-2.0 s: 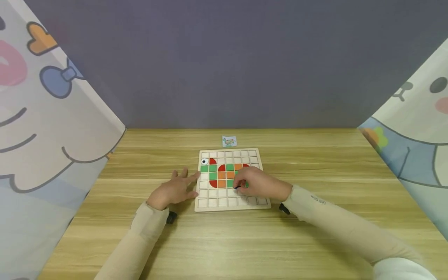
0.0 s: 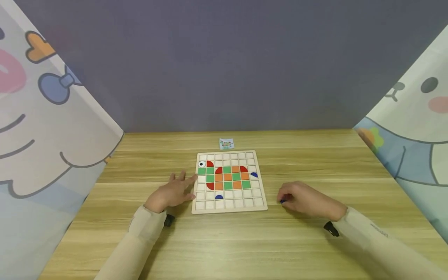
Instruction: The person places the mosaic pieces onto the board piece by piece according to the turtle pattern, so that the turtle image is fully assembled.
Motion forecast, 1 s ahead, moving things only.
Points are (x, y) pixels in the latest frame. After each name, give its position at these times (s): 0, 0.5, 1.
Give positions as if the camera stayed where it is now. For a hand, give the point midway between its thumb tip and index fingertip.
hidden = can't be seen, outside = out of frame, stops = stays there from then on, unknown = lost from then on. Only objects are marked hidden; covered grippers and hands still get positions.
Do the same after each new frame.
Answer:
blue semicircle mosaic piece: (283, 201) (248, 195) (246, 195)
right hand: (282, 207) (246, 198) (245, 201)

